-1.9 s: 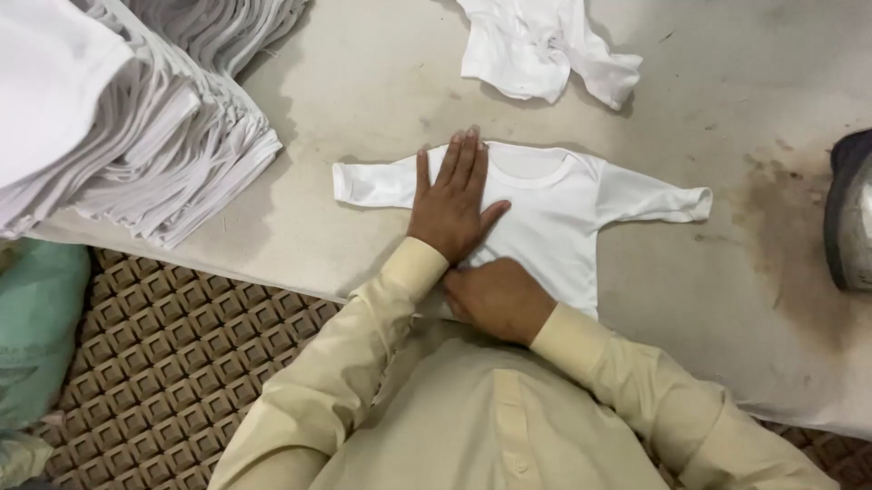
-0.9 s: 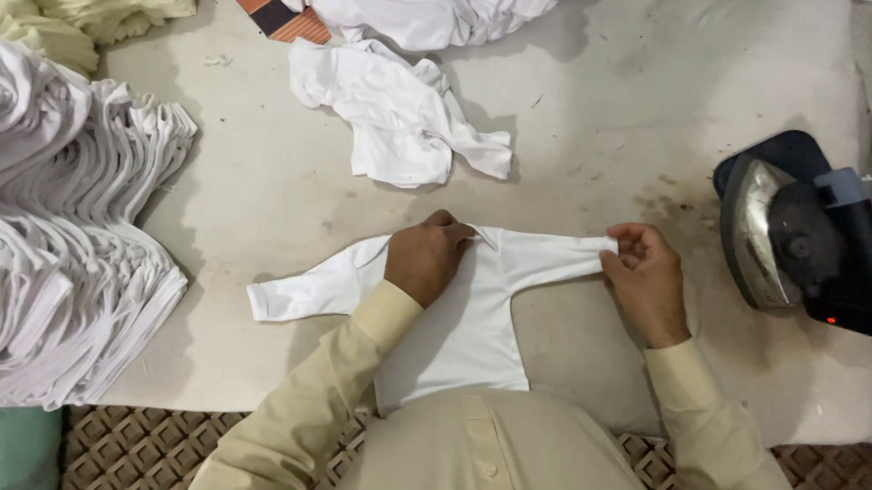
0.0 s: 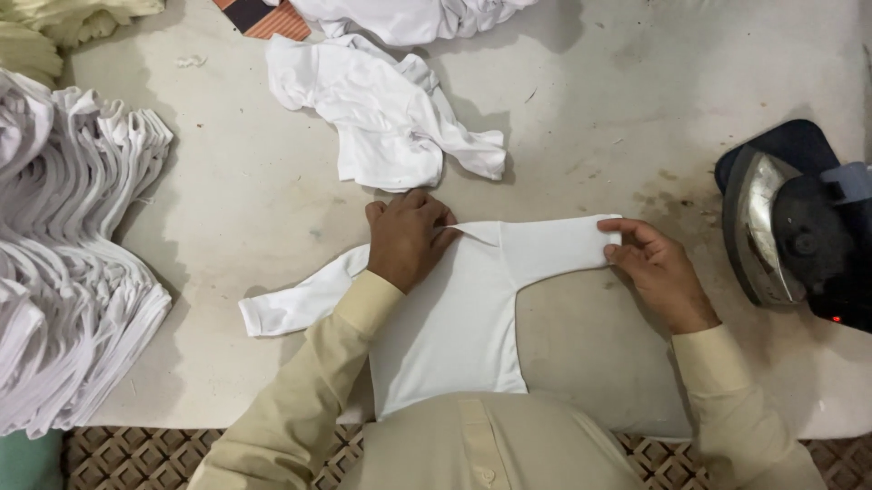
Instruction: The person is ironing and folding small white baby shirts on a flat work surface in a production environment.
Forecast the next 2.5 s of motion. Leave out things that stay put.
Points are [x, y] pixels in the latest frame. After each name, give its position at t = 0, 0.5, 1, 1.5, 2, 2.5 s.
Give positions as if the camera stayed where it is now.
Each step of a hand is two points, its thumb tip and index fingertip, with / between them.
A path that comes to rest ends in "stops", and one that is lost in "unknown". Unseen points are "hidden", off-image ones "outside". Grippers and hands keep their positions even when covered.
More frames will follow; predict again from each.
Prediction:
white long-sleeved baby shirt: [452, 310] [432, 309] [428, 319] [428, 319] [417, 332] [401, 344]
black and silver steam iron: [804, 234] [804, 234] [804, 231] [570, 270] [454, 257] [351, 281]
left hand: [452, 234]/[445, 227] [515, 280]/[496, 226] [518, 282]/[492, 223] [469, 270]/[440, 213] [272, 311]/[267, 314] [243, 332]/[223, 307]
right hand: [611, 249]/[603, 227] [505, 276]/[514, 235] [805, 195]/[871, 147] [568, 289]/[568, 241] [427, 272]/[432, 229] [298, 319]/[301, 283]

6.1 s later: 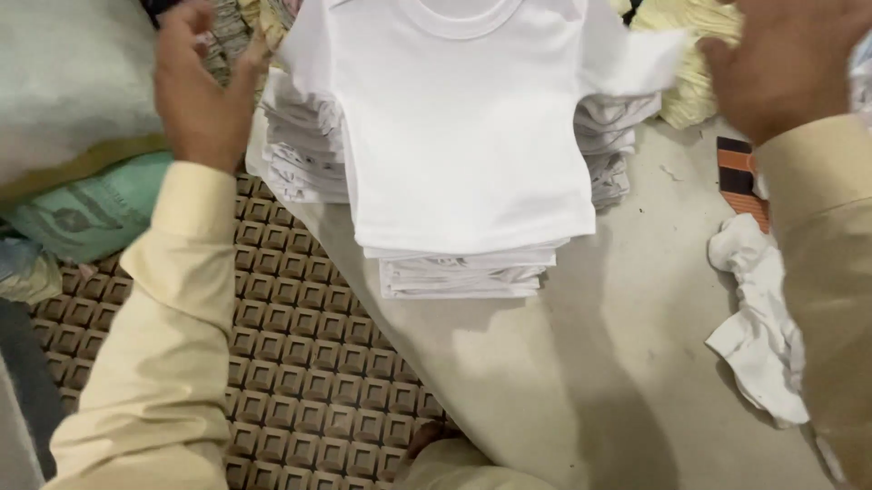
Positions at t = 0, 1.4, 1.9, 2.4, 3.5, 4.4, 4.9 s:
white long-sleeved baby shirt: hidden [836, 377] [802, 364] outside [624, 434] [616, 462] [582, 466]
left hand: [259, 45]/[213, 15] [482, 459]/[486, 453] [555, 455]/[564, 449] outside [569, 461]/[560, 449] outside [478, 468]/[495, 454]
right hand: [702, 43]/outside [779, 413]/[773, 403] [843, 340]/[848, 339] outside outside/[629, 489] outside outside

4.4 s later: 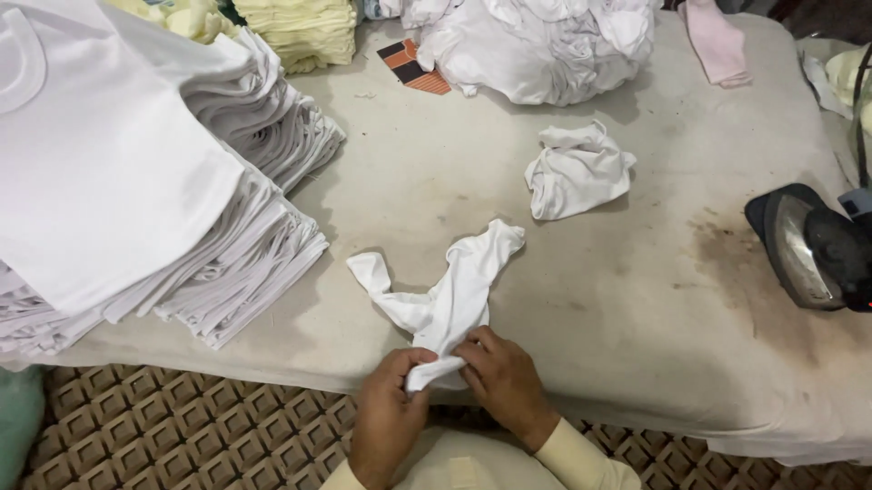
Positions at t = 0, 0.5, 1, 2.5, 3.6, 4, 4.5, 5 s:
white long-sleeved baby shirt: [454, 302] [443, 325] [450, 333] [562, 295] [551, 292] [550, 293] [561, 295] [576, 300]
left hand: [420, 390]/[435, 359] [374, 393]/[379, 373] [391, 389]/[393, 376] [467, 210]/[467, 177] [411, 273]/[400, 280] [419, 284]/[374, 266] [538, 270]/[510, 232] [560, 278]/[569, 269]
right hand: [465, 367]/[457, 355] [515, 361]/[506, 345] [512, 354]/[500, 342] [627, 210]/[612, 180] [539, 236]/[543, 236] [536, 261]/[518, 244] [514, 387]/[519, 384] [678, 284]/[688, 259]

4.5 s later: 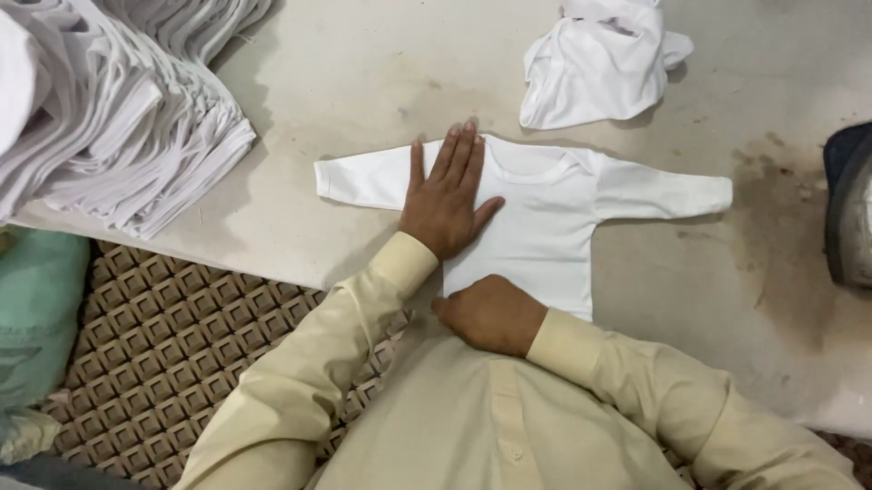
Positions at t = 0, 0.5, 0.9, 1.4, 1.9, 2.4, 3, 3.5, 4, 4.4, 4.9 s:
white long-sleeved baby shirt: [522, 231] [536, 240] [528, 233] [530, 230] [533, 228] [520, 230] [513, 240] [513, 240] [513, 240] [511, 237] [493, 234]
black and silver steam iron: outside outside outside outside outside outside [864, 217] [605, 180] [544, 163] [494, 146] [328, 185]
left hand: [503, 196]/[481, 141] [523, 211]/[538, 201] [557, 171]/[561, 159] [555, 146]/[562, 140] [581, 165]/[607, 146] [621, 210]/[604, 144] [612, 209]/[600, 141] [500, 194]/[480, 145] [345, 177]/[305, 154] [329, 192]/[330, 177] [267, 194]/[264, 183]
right hand: [445, 323]/[454, 318] [673, 237]/[698, 208] [726, 181]/[747, 161] [720, 200]/[724, 170] [716, 192]/[714, 174] [659, 196]/[710, 161] [871, 209]/outside [584, 163]/[599, 129] [517, 176]/[519, 133] [491, 171]/[481, 129] [298, 192]/[297, 161]

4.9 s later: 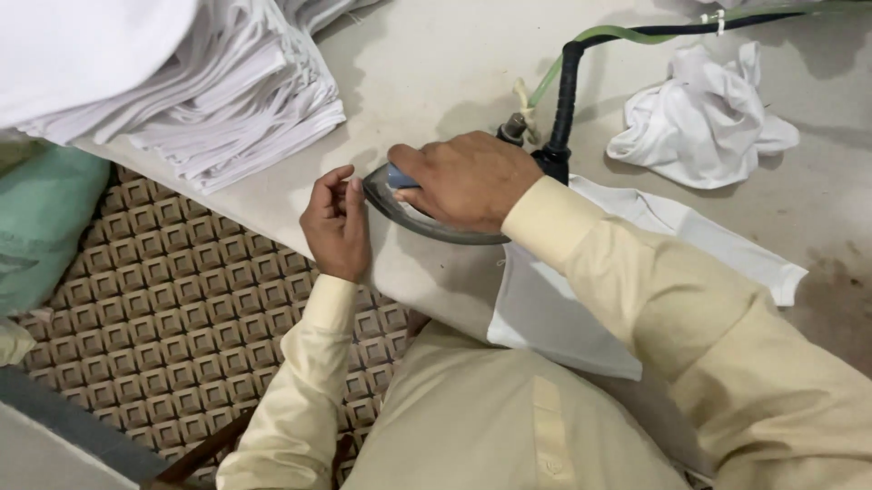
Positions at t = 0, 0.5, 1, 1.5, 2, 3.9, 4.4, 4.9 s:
white long-sleeved baby shirt: [698, 122] [698, 122] [698, 122] [698, 122] [698, 122] [698, 122] [689, 119] [671, 240]
black and silver steam iron: [443, 197] [549, 277] [541, 300] [686, 350] outside outside stops
left hand: [351, 181]/[349, 169] [405, 191]/[380, 175] [401, 192]/[380, 176] [406, 191]/[386, 178] [400, 186]/[378, 173] unknown
right hand: [398, 192]/[398, 159] [547, 268]/[575, 229] [513, 297]/[524, 252] [689, 312]/[718, 296] outside [523, 220]/[525, 196] [744, 84]/[753, 76] [819, 339]/[816, 329]

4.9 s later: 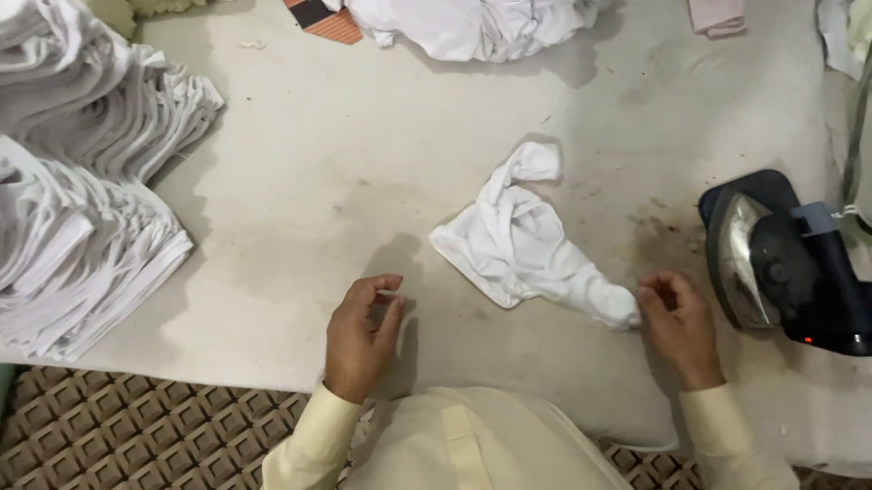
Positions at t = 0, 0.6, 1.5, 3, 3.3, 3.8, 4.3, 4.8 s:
white long-sleeved baby shirt: [525, 245] [476, 287] [368, 305] [281, 480] [382, 476] [444, 249] [455, 303] [454, 297]
left hand: [402, 296]/[402, 280] [386, 298]/[386, 290] [337, 370]/[332, 347] [51, 475]/[45, 451] [263, 415]/[304, 411] [346, 315]/[366, 300] [401, 228]/[399, 213] [283, 258]/[256, 247]
right hand: [651, 289]/[648, 281] [497, 347]/[502, 339] [396, 379]/[396, 361] [425, 455]/[404, 423] [495, 457]/[482, 481] [545, 324]/[525, 303] [533, 223]/[515, 202] [593, 241]/[618, 218]

